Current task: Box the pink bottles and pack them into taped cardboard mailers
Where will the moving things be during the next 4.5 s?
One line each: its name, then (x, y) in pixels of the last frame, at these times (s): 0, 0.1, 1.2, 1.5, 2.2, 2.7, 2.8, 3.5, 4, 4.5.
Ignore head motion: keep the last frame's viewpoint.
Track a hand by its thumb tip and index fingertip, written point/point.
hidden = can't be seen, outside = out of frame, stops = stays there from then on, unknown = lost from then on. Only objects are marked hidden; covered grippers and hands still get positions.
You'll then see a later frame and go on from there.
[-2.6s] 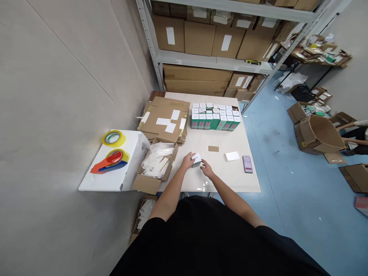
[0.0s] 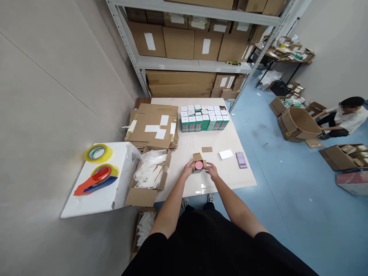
pink bottle: (198, 165) (198, 165) (201, 159) (205, 151) (210, 144) (219, 133) (217, 134) (223, 135) (221, 130) (217, 130)
right hand: (204, 165)/(206, 164) (205, 165)/(207, 163) (201, 162)/(204, 153) (208, 150)/(208, 141) (215, 142)/(208, 150) (224, 142)/(215, 146) (225, 142)/(215, 142) (226, 150)/(222, 123) (220, 148)/(230, 119) (217, 147)/(227, 119)

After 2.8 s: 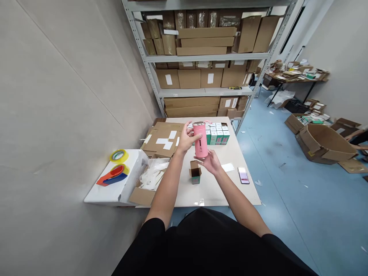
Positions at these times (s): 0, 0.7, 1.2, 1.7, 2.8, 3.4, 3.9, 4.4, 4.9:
left hand: (200, 135)/(192, 121) (202, 132)/(191, 117) (202, 132)/(190, 118) (200, 133)/(184, 118) (199, 134)/(182, 118) (199, 134)/(184, 119) (201, 137)/(185, 120) (199, 136)/(182, 121) (199, 135)/(179, 121)
right hand: (208, 148)/(202, 148) (202, 152)/(205, 132) (198, 149)/(211, 129) (197, 150)/(209, 129) (194, 151)/(210, 131) (195, 152)/(209, 132) stops

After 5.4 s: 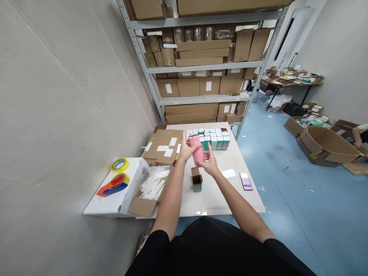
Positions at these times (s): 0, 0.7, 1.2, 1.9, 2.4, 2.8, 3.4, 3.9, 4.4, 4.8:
pink bottle: (197, 151) (195, 158) (196, 173) (197, 181) hidden hidden hidden hidden hidden hidden
left hand: (201, 145)/(183, 130) (195, 156)/(194, 142) (195, 170)/(199, 162) (198, 187)/(201, 181) (195, 181)/(194, 177) (193, 185)/(195, 181) (195, 182)/(196, 178) (194, 185)/(196, 179) (196, 185)/(196, 179) (199, 186)/(196, 177)
right hand: (197, 161)/(209, 142) (196, 170)/(204, 151) (202, 179)/(204, 176) (201, 181)/(202, 185) (201, 183)/(201, 178) (202, 188)/(202, 183) (203, 182)/(201, 180) (203, 187)/(201, 184) (204, 185)/(201, 183) (205, 185)/(205, 179)

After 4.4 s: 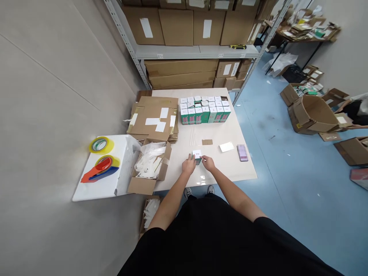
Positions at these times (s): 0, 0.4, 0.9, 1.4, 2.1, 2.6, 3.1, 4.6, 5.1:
small green and white box: (197, 157) (198, 158) (198, 143) (188, 142) stops
orange and blue tape dispenser: (101, 168) (101, 168) (101, 168) (101, 168) (101, 168) (101, 168) (101, 168) (196, 145) (232, 167)
left hand: (195, 162)/(194, 155) (198, 162)/(194, 154) (196, 147)/(193, 139) (185, 143)/(183, 137) (185, 142)/(181, 134) (180, 146)/(174, 138) (124, 164)/(119, 159) (165, 150)/(160, 144) (210, 157)/(207, 151)
right hand: (203, 161)/(199, 158) (203, 160)/(203, 154) (203, 145)/(202, 139) (191, 144)/(188, 139) (199, 140)/(199, 132) (196, 145)/(195, 136) (141, 154)/(137, 147) (196, 152)/(195, 149) (232, 169)/(231, 168)

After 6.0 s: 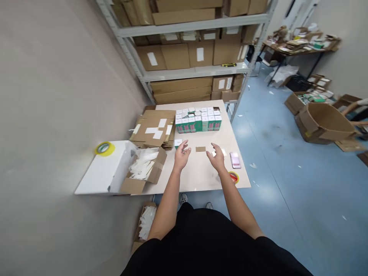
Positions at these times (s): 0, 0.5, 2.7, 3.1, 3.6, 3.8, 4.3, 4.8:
brown cardboard mailer with white labels: (154, 127) (154, 127) (150, 120) (145, 103) (152, 95) (158, 100) (182, 113) (189, 137)
left hand: (190, 148)/(187, 141) (146, 142)/(142, 136) (129, 127)/(130, 125) (127, 120)/(127, 117) (135, 118)/(132, 114) (140, 123)/(137, 116) (162, 144)/(158, 135) (165, 161)/(162, 150)
right hand: (208, 152)/(211, 143) (161, 142)/(161, 132) (162, 130)/(165, 130) (161, 117)/(165, 115) (171, 117)/(174, 113) (180, 121)/(183, 117) (208, 143)/(210, 136) (214, 165)/(215, 159)

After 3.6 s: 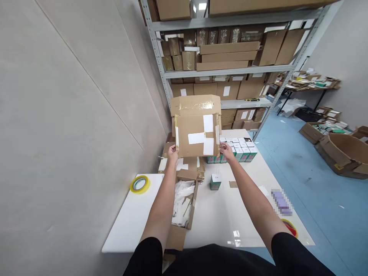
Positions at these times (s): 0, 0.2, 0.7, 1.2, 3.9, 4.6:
brown cardboard mailer with white labels: (197, 126) (206, 132) (239, 148) (252, 177) (245, 222) (244, 228)
left hand: (179, 149)/(175, 144) (187, 155)/(183, 147) (216, 182)/(210, 170) (239, 211)/(227, 194) (213, 214)/(199, 208) (233, 243)/(222, 234)
right hand: (219, 149)/(220, 144) (231, 155)/(232, 150) (271, 183)/(269, 175) (282, 214)/(277, 204) (276, 206)/(269, 192) (260, 210)/(257, 191)

